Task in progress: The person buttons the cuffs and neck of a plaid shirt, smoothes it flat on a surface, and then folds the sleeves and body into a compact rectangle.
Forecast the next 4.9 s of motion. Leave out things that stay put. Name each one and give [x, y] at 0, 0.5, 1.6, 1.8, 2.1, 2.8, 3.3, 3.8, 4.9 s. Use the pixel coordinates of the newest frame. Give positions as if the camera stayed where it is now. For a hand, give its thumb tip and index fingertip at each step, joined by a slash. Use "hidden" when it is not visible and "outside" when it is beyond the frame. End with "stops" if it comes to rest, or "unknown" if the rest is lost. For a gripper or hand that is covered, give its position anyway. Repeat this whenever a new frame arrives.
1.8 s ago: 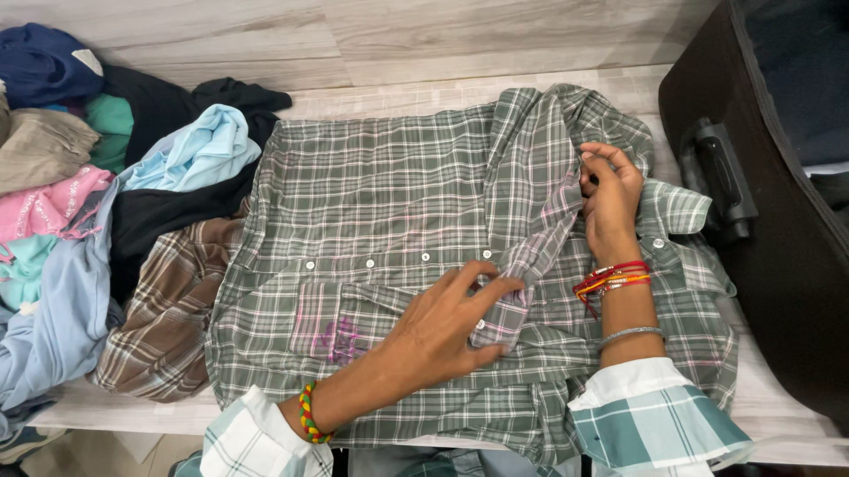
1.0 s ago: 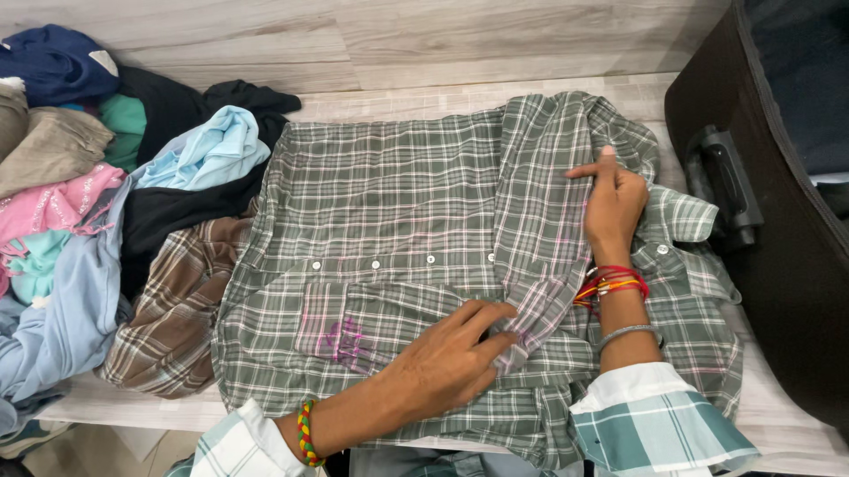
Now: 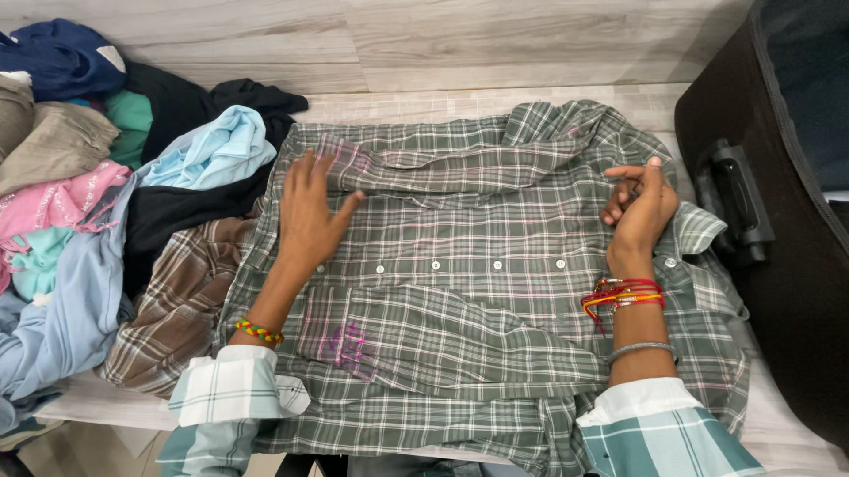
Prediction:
green plaid shirt: [484, 281] [480, 287] [480, 282] [475, 268] [450, 234] [453, 230] [463, 233] [462, 239] [460, 298]
left hand: [354, 194]/[330, 156] [371, 217]/[350, 175] [223, 439]/[239, 407] [194, 372]/[192, 359] [243, 245]/[228, 241] [257, 248]/[232, 233] [251, 310]/[252, 300] [270, 269]/[261, 243] [320, 293]/[293, 234]
right hand: [657, 159]/[612, 177] [601, 173]/[574, 194] [686, 466]/[670, 446] [725, 385]/[708, 361] [631, 249]/[641, 240] [628, 300]/[658, 286] [721, 325]/[703, 318] [626, 301]/[627, 283] [579, 296]/[589, 245]

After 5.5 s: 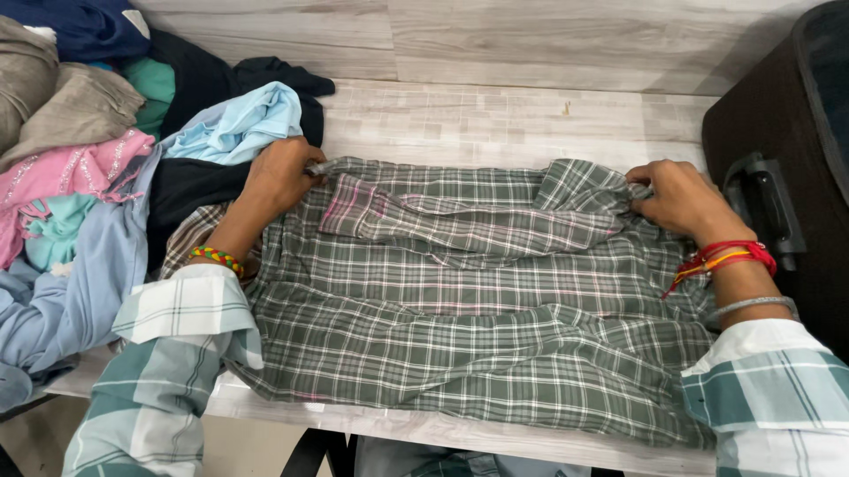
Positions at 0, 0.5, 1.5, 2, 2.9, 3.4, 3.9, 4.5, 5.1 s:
green plaid shirt: [484, 291] [493, 315] [491, 328] [504, 318] [558, 316] [504, 334] [508, 291] [531, 277] [551, 287]
left hand: [320, 179]/[319, 160] [251, 268]/[270, 267] [398, 344]/[396, 274] [370, 329]/[357, 259] [603, 377]/[595, 292] [485, 337]/[452, 269] [480, 316]/[481, 265] [476, 437]/[489, 337] [434, 249]/[432, 290]
right hand: [639, 204]/[632, 173] [694, 300]/[679, 295] [562, 324]/[570, 267] [655, 296]/[701, 261] [794, 303]/[807, 251] [606, 285]/[628, 212] [605, 341]/[636, 302] [591, 435]/[576, 370] [634, 351]/[650, 284]

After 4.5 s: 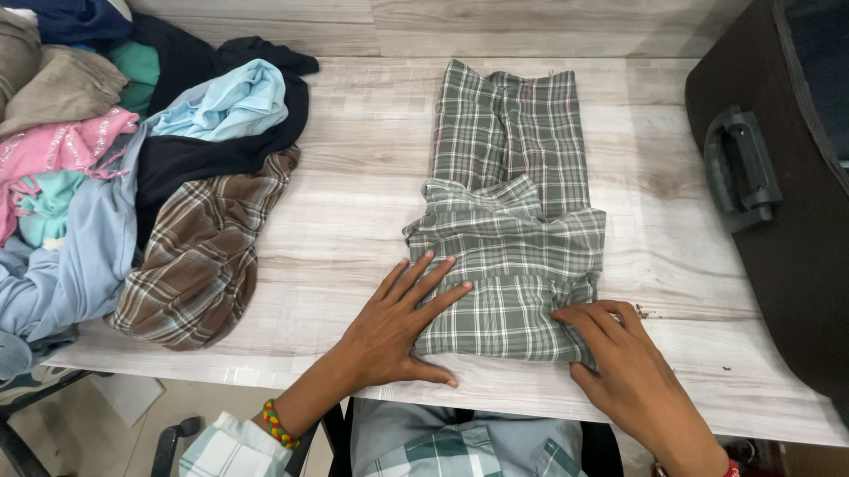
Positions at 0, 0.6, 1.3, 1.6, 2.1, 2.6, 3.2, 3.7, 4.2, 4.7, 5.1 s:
green plaid shirt: [508, 225] [523, 225] [515, 199] [510, 189] [502, 193] [503, 187] [502, 189] [498, 195] [495, 187] [508, 191] [480, 188]
left hand: [459, 374]/[469, 281] [412, 193]/[413, 235] [451, 167]/[442, 125] [439, 167]/[433, 127] [435, 167]/[433, 139] [446, 143]/[433, 111] [436, 143]/[440, 123] [531, 224]/[521, 162] [521, 211]/[499, 144] [499, 201]/[496, 148] [454, 148]/[407, 123]
right hand: [566, 369]/[552, 312] [599, 279]/[615, 220] [566, 171]/[599, 146] [557, 162]/[594, 120] [557, 152]/[572, 121] [568, 149]/[592, 119] [566, 162]/[580, 144] [562, 172]/[559, 154] [511, 175]/[513, 132] [521, 184]/[545, 161] [523, 183]/[561, 138]

